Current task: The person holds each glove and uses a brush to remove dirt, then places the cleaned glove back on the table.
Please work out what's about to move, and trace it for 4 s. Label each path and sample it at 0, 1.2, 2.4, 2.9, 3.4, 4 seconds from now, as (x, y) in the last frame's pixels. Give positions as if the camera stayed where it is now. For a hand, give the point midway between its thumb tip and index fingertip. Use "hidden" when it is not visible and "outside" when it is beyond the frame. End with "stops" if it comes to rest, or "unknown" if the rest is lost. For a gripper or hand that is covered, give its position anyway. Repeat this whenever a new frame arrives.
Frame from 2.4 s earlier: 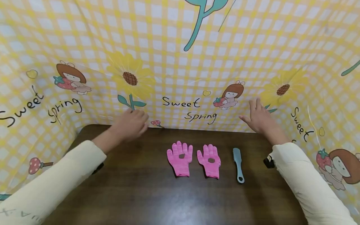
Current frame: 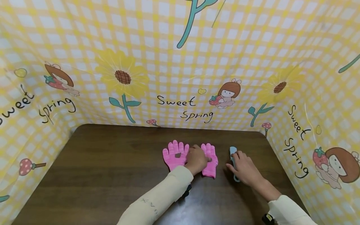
pink knit glove: (210, 161) (212, 160) (189, 155) (167, 153) (160, 159) (184, 153)
light blue brush: (234, 162) (234, 163) (232, 158) (201, 152) (172, 156) (192, 153)
left hand: (197, 152) (199, 155) (183, 149) (158, 148) (153, 151) (178, 148)
right hand: (223, 160) (228, 162) (227, 160) (192, 154) (166, 160) (185, 157)

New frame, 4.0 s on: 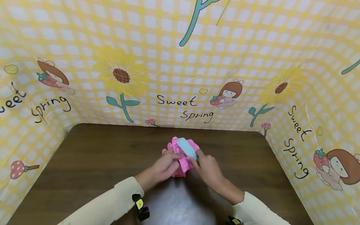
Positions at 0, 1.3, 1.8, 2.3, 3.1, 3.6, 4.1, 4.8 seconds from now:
pink knit glove: (184, 154) (205, 158) (205, 159) (205, 158) (204, 156) (204, 156) (198, 154) (201, 154)
light blue brush: (193, 155) (222, 159) (226, 161) (214, 159) (217, 157) (218, 157) (229, 155) (212, 158)
left hand: (178, 149) (197, 155) (197, 155) (198, 152) (196, 153) (195, 154) (189, 151) (193, 148)
right hand: (185, 158) (214, 162) (218, 164) (206, 163) (211, 161) (212, 162) (221, 159) (205, 162)

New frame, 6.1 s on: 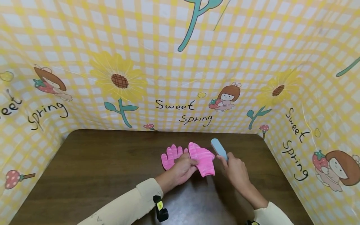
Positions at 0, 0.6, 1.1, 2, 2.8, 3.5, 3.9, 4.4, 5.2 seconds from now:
light blue brush: (223, 155) (211, 160) (211, 156) (215, 153) (211, 153) (212, 152) (213, 152) (215, 150) (217, 148)
right hand: (215, 159) (204, 163) (206, 161) (209, 157) (205, 158) (206, 157) (207, 157) (208, 154) (209, 152)

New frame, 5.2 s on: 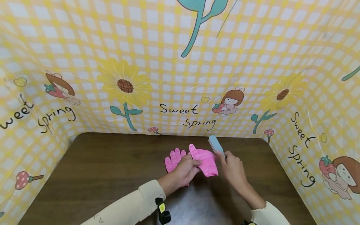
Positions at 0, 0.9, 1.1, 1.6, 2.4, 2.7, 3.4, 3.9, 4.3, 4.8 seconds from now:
light blue brush: (220, 152) (216, 156) (217, 156) (221, 155) (223, 151) (215, 158) (219, 156) (221, 155) (225, 154) (213, 161)
right hand: (213, 156) (210, 161) (211, 160) (214, 158) (216, 155) (209, 162) (212, 161) (214, 160) (217, 158) (207, 166)

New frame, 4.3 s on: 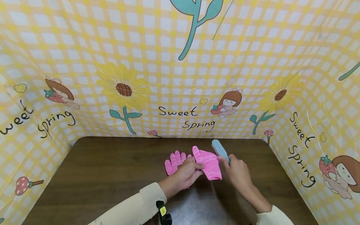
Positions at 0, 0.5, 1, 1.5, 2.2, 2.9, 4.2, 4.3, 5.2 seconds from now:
light blue brush: (224, 156) (213, 163) (216, 159) (218, 158) (221, 157) (217, 158) (220, 156) (220, 157) (223, 155)
right hand: (217, 160) (207, 167) (209, 164) (212, 163) (214, 162) (210, 163) (212, 161) (213, 161) (216, 160)

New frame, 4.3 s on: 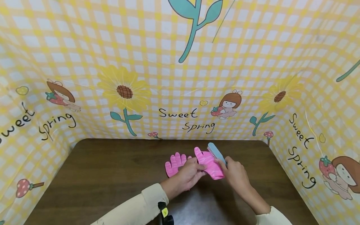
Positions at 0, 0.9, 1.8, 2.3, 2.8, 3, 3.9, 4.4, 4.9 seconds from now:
light blue brush: (220, 158) (224, 156) (220, 157) (223, 157) (225, 155) (228, 155) (217, 158) (220, 157) (222, 156)
right hand: (213, 162) (216, 161) (214, 162) (216, 161) (217, 160) (220, 159) (211, 164) (212, 162) (214, 161)

